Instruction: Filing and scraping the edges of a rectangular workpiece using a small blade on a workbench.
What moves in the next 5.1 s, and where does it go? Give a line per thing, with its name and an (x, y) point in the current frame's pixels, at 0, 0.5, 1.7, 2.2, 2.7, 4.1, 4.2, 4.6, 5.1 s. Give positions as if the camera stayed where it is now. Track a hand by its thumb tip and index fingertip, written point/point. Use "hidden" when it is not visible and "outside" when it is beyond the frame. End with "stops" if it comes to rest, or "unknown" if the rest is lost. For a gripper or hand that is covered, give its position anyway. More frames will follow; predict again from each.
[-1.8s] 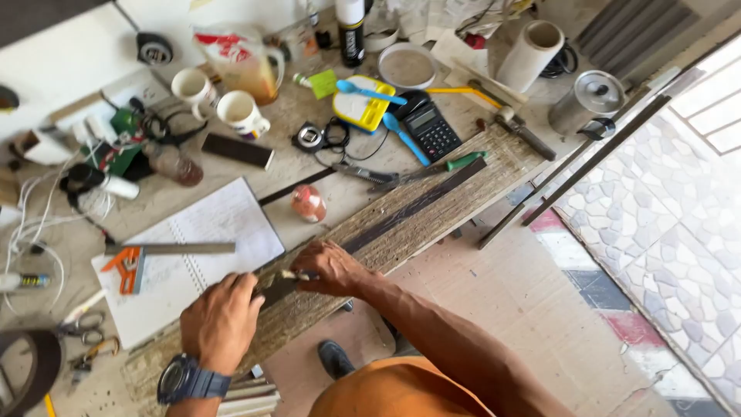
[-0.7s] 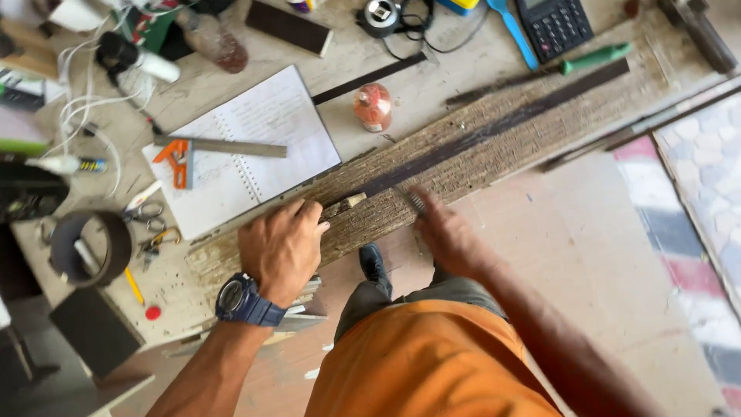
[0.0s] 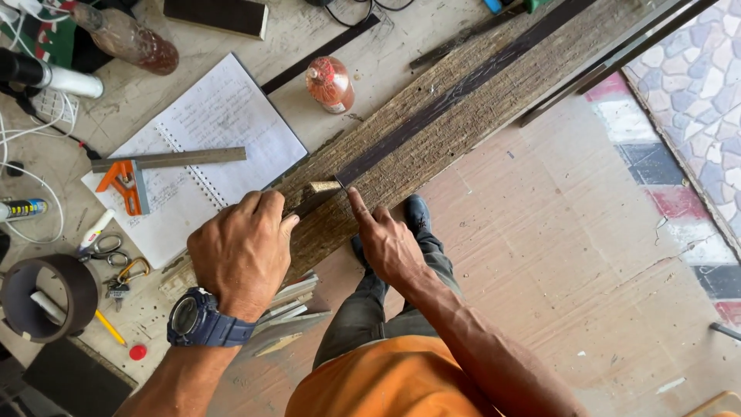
dark square laminated board: (308, 199) (308, 195) (318, 206) (317, 209) (301, 226) (216, 283) (218, 287) (212, 297) (185, 322)
long dark edge banding strip: (457, 93) (457, 93) (457, 93) (457, 93) (457, 93) (457, 93) (457, 93) (431, 85) (318, 187)
silver utility knife: (347, 192) (352, 194) (355, 201) (365, 215) (369, 251) (349, 147) (338, 167) stops
left hand: (297, 218)/(271, 209) (298, 210)/(271, 200) (301, 224)/(278, 222) (300, 225)/(277, 220) (287, 240)/(268, 232) (191, 314)/(174, 301) (187, 316)/(171, 303) (177, 324)/(163, 310) (166, 339)/(124, 326)
right hand: (366, 227)/(352, 192) (368, 235)/(354, 192) (368, 231)/(352, 191) (379, 249)/(365, 211) (375, 256)/(376, 229) (354, 146)/(351, 135) (345, 170)/(339, 151) (330, 236)/(314, 222) (225, 351)/(158, 309)

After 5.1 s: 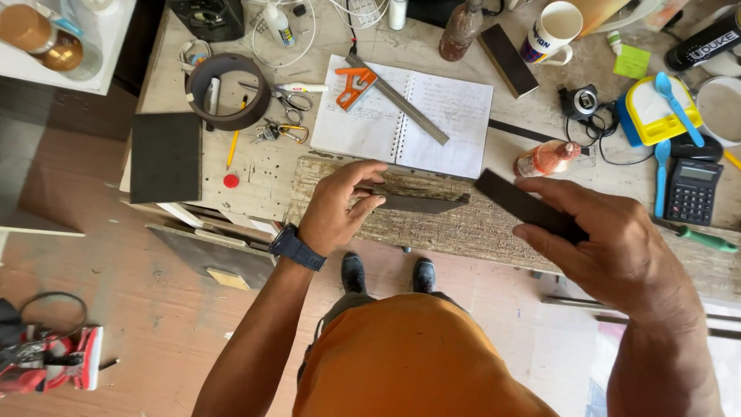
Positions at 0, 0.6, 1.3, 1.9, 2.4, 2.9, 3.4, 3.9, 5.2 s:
dark square laminated board: (415, 200) (396, 201) (403, 197) (424, 191) (402, 193) (420, 192) (402, 214) (391, 212) (406, 211)
long dark edge banding strip: (527, 206) (414, 181) (408, 182) (480, 158) (447, 267) (623, 295) (428, 201) (396, 200) (415, 198)
left hand: (383, 197)/(385, 166) (375, 188)/(383, 161) (379, 185)/(384, 161) (383, 174)/(392, 157) (433, 227)/(390, 170) (389, 201)/(402, 186) (380, 205)/(389, 190) (377, 209)/(375, 173) (374, 203)/(378, 184)
right hand: (522, 238)/(525, 183) (413, 195)/(412, 169) (422, 196)/(418, 169) (483, 177)/(482, 151) (455, 210)/(438, 200) outside/(721, 237) (443, 218)/(436, 187) (410, 214)/(403, 187) (447, 209)/(442, 184)

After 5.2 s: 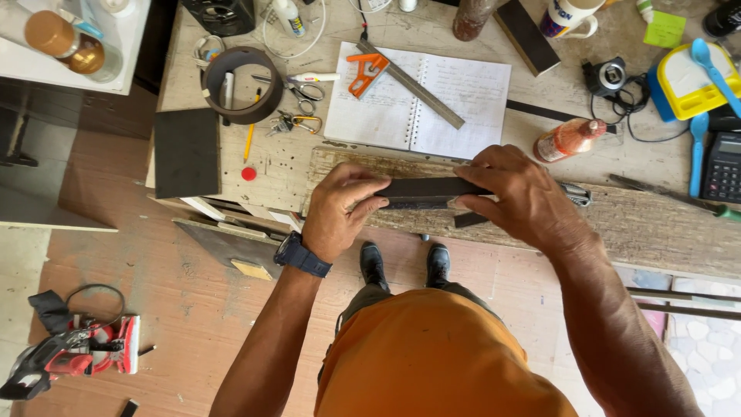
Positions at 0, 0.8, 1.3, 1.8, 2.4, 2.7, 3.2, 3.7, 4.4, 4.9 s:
dark square laminated board: (419, 202) (465, 193) (475, 196) (477, 191) (438, 202) (429, 204) (428, 204) (429, 204) (437, 202) (428, 200)
long dark edge banding strip: (428, 188) (479, 189) (479, 192) (462, 190) (443, 187) (433, 192) (433, 192) (432, 193) (441, 188) (432, 186)
left hand: (386, 194)/(390, 175) (455, 197)/(462, 192) (443, 187)/(448, 194) unknown
right hand: (460, 198)/(455, 173) (473, 199)/(471, 177) (479, 198)/(483, 175) (471, 180)/(471, 175) (486, 193)/(472, 180) (482, 195)/(471, 186) (478, 199)/(469, 187) (477, 195)/(470, 195) (482, 188)/(473, 190) (479, 188)/(468, 188)

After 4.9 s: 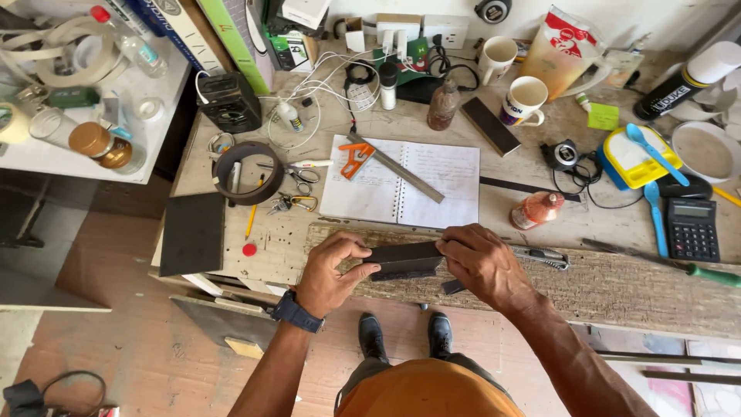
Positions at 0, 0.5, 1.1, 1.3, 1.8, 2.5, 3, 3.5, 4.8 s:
dark square laminated board: (404, 265) (404, 265) (412, 260) (394, 260) (378, 265) (408, 264) (384, 262) (411, 267) (435, 286)
long dark edge banding strip: (406, 253) (405, 254) (441, 265) (429, 269) (437, 280) (442, 272) (439, 281) (496, 248) (517, 289)
silver utility knife: (540, 256) (540, 256) (540, 256) (540, 256) (540, 256) (540, 256) (540, 256) hidden (582, 284)
left hand: (376, 261)/(370, 252) (379, 268)/(375, 232) (385, 261)/(386, 250) (379, 261)/(382, 249) (376, 263)/(377, 260) (382, 263)/(385, 253) (379, 263)/(383, 256) (385, 270)/(391, 258) (429, 303)/(422, 258)
right hand: (448, 252)/(439, 253) (445, 257)/(437, 252) (437, 249)/(439, 253) (405, 249)/(403, 255) (353, 252)/(368, 252) (433, 254)/(431, 256) (357, 254)/(366, 253) (484, 271)/(481, 240) (579, 283)/(590, 282)

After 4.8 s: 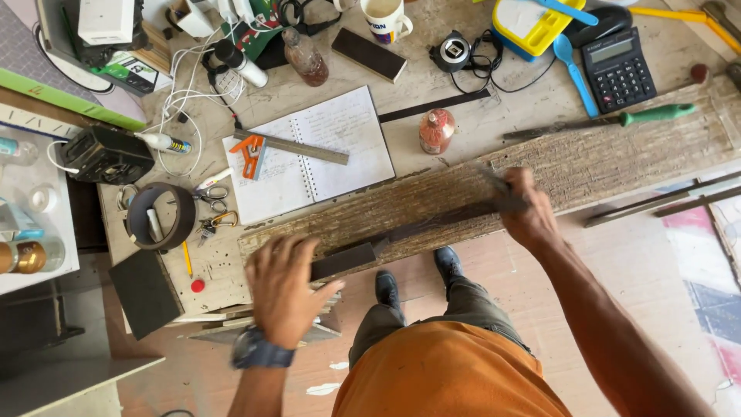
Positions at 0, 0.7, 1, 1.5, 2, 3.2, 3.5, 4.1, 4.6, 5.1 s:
dark square laminated board: (338, 263) (335, 237) (331, 235) (343, 229) (342, 225) (341, 226) (340, 229) (328, 243) (314, 246) (316, 252)
long dark edge banding strip: (440, 220) (416, 176) (426, 171) (430, 162) (430, 162) (421, 163) (421, 164) (435, 165) stops
silver utility knife: (500, 189) (385, 258) (385, 250) (370, 227) (381, 243) (379, 236) (380, 243) (380, 233) (407, 234) (530, 178)
left hand: (339, 282)/(313, 243) (336, 247)/(319, 222) (338, 243)/(317, 223) (345, 237)/(323, 225) (344, 235)/(322, 225) (344, 233)/(322, 225) (344, 235)/(321, 225) (328, 251)/(307, 224) (308, 261)/(288, 246) (300, 268)/(294, 248)
right hand: (498, 188)/(509, 183) (394, 284)/(386, 254) (394, 271)/(385, 242) (387, 255)/(376, 224) (399, 265)/(379, 230) (392, 263)/(382, 229) (400, 272)/(387, 237) (408, 259)/(384, 228) (408, 259)/(404, 224) (525, 199)/(538, 177)

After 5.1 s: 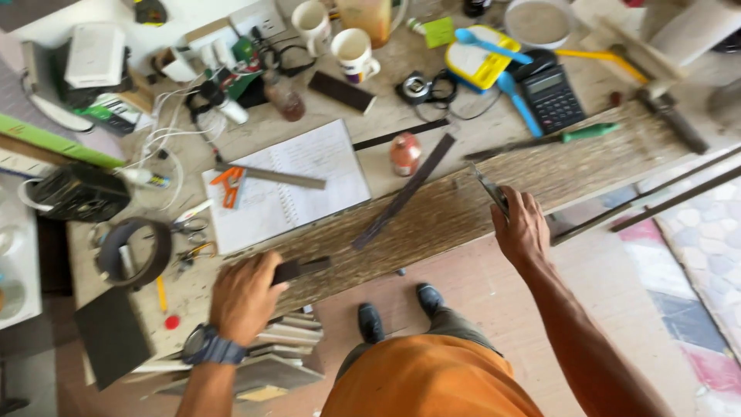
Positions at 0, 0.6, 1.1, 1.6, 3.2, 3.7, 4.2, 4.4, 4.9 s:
dark square laminated board: (299, 269) (367, 311) (312, 303) (268, 301) (279, 261) (271, 267) (253, 280) (244, 281) (241, 304)
silver utility knife: (493, 192) (508, 177) stops
hand roller with dark handle: (671, 116) (671, 116) (671, 116) (671, 116) hidden (224, 273) (189, 307) (190, 314) (155, 336)
left hand: (283, 285)/(277, 265) (330, 337)/(328, 338) (280, 326)/(255, 313) (231, 293)/(227, 276) (270, 267)/(262, 254) (257, 283)/(248, 258) (249, 284)/(241, 271) (241, 284)/(233, 274) (227, 293)/(206, 274)
right hand: (490, 208)/(499, 188) (432, 228)/(388, 253) (352, 288)/(349, 269) (327, 316)/(328, 298) unknown

